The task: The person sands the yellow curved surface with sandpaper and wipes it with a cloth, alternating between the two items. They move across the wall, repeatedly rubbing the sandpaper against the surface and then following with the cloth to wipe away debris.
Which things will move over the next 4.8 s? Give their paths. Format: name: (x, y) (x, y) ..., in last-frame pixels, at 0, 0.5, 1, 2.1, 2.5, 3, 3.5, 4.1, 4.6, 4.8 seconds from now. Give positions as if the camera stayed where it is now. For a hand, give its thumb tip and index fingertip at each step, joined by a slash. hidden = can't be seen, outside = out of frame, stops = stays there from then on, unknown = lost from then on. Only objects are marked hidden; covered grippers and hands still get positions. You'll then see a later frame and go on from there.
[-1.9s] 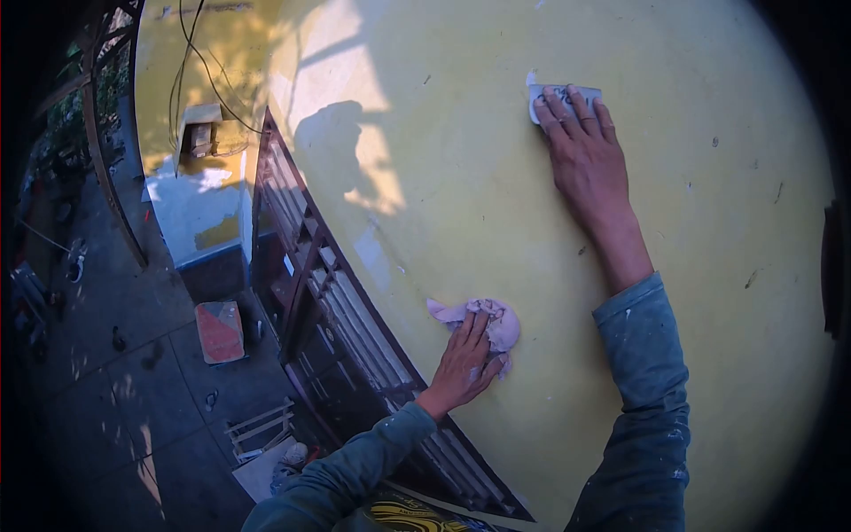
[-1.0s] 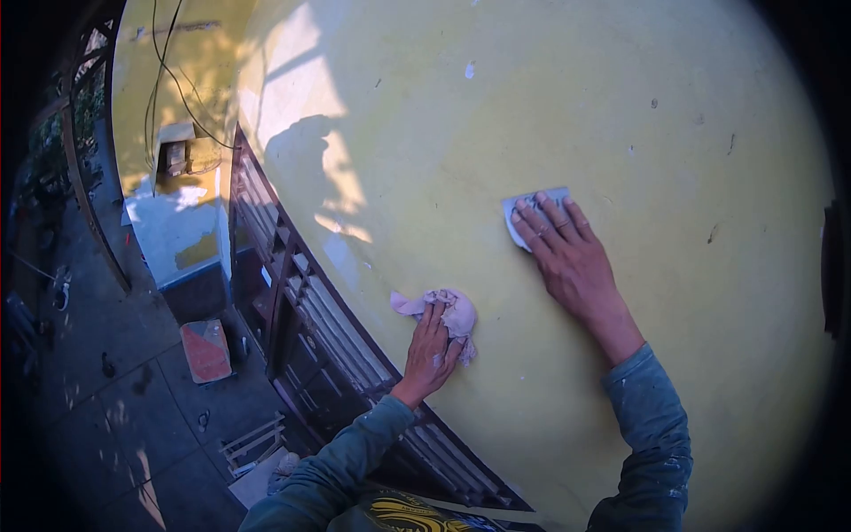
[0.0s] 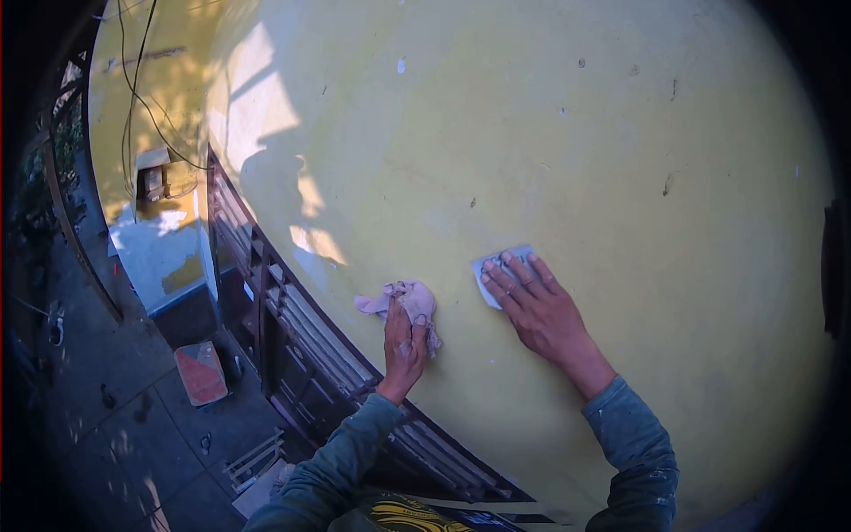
pink cloth: (406, 306) (505, 321) (443, 202) (534, 192) (340, 71) (625, 328) (501, 69) (652, 169) (582, 51) outside
folded grey sandpaper: (503, 273) (590, 336) (661, 396) (657, 401) stops
left hand: (422, 319)/(412, 297) (523, 357)/(536, 322) (479, 222)/(468, 180) (555, 231)/(568, 181) (362, 43)/(339, 44) (619, 362)/(655, 342) (535, 91)/(522, 49) (662, 229)/(689, 184) (613, 80)/(606, 34) outside
right hand: (519, 300)/(498, 272) (577, 358)/(577, 330) (639, 398)/(665, 388) (633, 401)/(657, 389) stops

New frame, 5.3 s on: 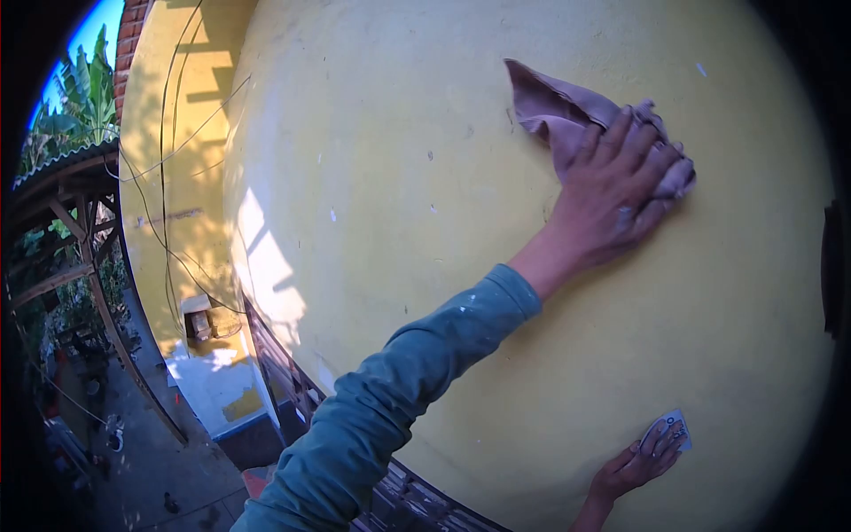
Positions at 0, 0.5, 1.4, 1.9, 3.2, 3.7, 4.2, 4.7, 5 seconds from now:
pink cloth: (606, 138) (478, 130) (411, 321) (409, 320) (399, 325) (408, 282) (414, 287) stops
folded grey sandpaper: (666, 435) (718, 312) outside (607, 2) (710, 74) (720, 74) (615, 5) outside (500, 24)
left hand: (661, 203)/(662, 147) (525, 151)/(501, 104) (452, 344)/(434, 305) (451, 344)/(430, 304) (427, 327)/(406, 306) (443, 286)/(416, 249) (446, 304)/(427, 262) stops
right hand: (640, 446)/(664, 423) (703, 346)/(702, 298) (579, 26)/(566, 1) (618, 30)/(603, 4) (712, 97)/(697, 65) (712, 90)/(710, 59) (611, 29)/(609, 2) outside (506, 50)/(491, 20)

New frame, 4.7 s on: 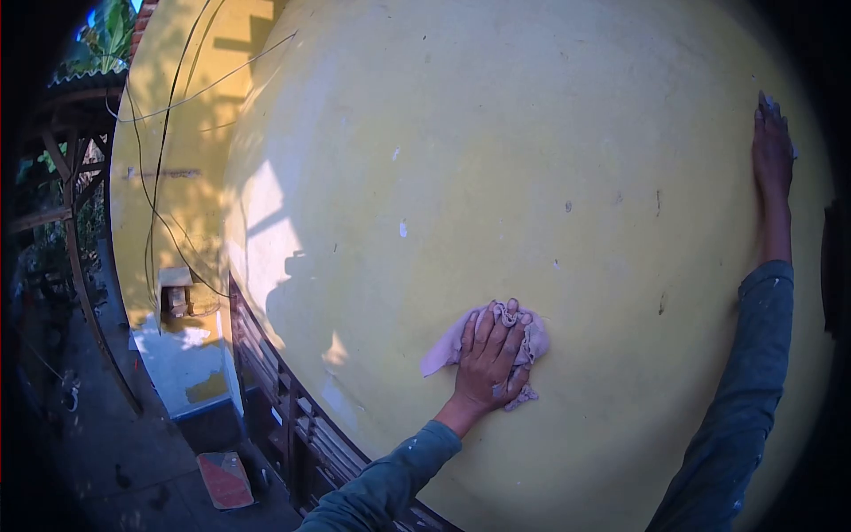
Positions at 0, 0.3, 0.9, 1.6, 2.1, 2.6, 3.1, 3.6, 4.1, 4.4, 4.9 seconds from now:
folded grey sandpaper: (771, 114) (660, 99) (643, 78) (690, 68) (554, 113) (554, 99) (697, 61) (694, 46) (570, 58) (671, 36) (640, 27)
right hand: (750, 108)/(753, 87) (657, 127)/(650, 89) (640, 108)/(631, 74) (685, 88)/(681, 59) (565, 129)/(549, 96) (556, 120)/(545, 88) (676, 64)/(683, 43) (670, 57)/(682, 35) (551, 95)/(558, 52) (634, 44)/(657, 19) (598, 41)/(620, 12)

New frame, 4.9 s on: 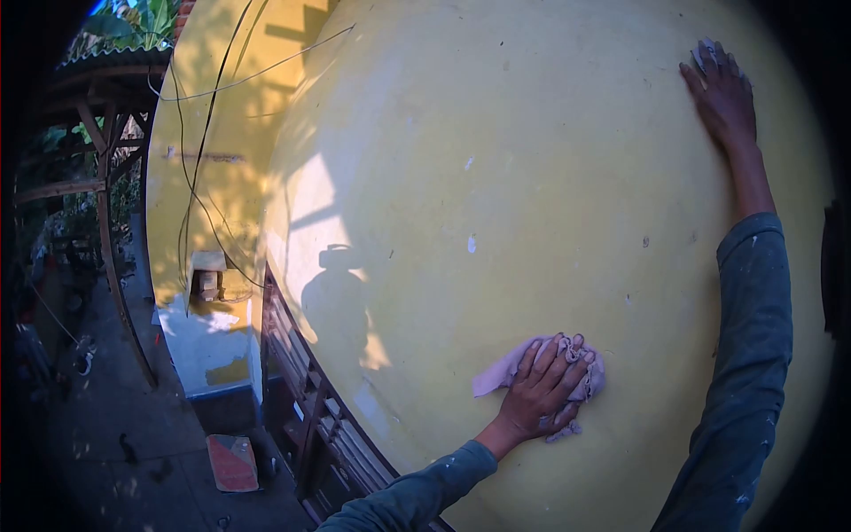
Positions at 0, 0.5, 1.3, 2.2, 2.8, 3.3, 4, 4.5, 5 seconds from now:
folded grey sandpaper: (714, 61) (586, 79) (594, 59) (733, 75) (749, 83) (740, 89) (746, 110) (749, 127) (694, 173)
right hand: (676, 70)/(695, 42) (568, 105)/(576, 60) (575, 81)/(579, 42) (689, 80)/(714, 56) (708, 90)/(727, 59) (710, 107)/(723, 72) (755, 128)/(768, 100) (738, 152)/(737, 118) (691, 200)/(680, 161)

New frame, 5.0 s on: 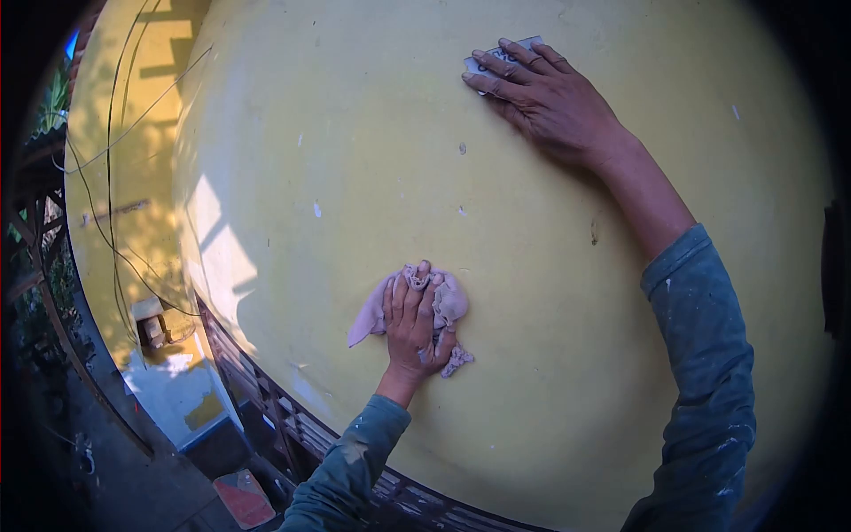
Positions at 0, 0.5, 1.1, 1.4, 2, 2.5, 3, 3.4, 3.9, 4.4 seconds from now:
folded grey sandpaper: (503, 63) (553, 58) (606, 45) (635, 40) (606, 87) (604, 124) (617, 143) (627, 158) (638, 178) (666, 196)
left hand: (451, 318)/(434, 280) (452, 319)/(434, 279) (448, 319)/(430, 279) (448, 319)/(430, 279) (448, 319)/(427, 279) (446, 318)/(422, 280) (441, 319)/(413, 282) (444, 319)/(419, 278) (442, 316)/(412, 278) (433, 312)/(407, 282)
right hand: (506, 89)/(486, 58) (542, 85)/(534, 46) (601, 53)/(596, 17) (626, 69)/(615, 30) (614, 118)/(595, 78) (606, 148)/(594, 102) (701, 116)/(695, 75) (720, 117)/(714, 80) (642, 206)/(630, 157) (674, 206)/(674, 161)

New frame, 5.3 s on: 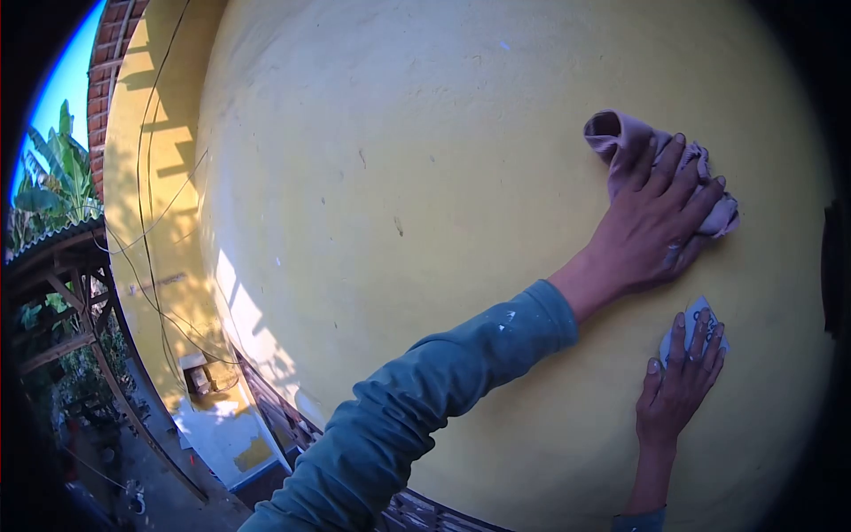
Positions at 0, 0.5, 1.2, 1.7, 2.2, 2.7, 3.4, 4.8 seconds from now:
pink cloth: (664, 173) (628, 37) (289, 98) (287, 140) (583, 171) (303, 181) (434, 348) (345, 362)
folded grey sandpaper: (691, 336) (627, 423) (624, 416) (635, 420) (629, 419) (629, 419) (629, 417) (516, 308)
left hand: (700, 234)/(710, 175) (637, 23)/outside (306, 79)/(299, 70) (296, 115)/(291, 110) (612, 210)/(616, 153) (319, 157)/(312, 153) (469, 360)/(452, 322) (367, 367)/(348, 346)
right hand: (662, 358)/(681, 317) (600, 435)/(622, 406) (596, 429)/(628, 397) (604, 434)/(637, 407) (602, 433)/(626, 404) (603, 433)/(623, 404) (605, 430)/(624, 402) (498, 338)/(517, 297)

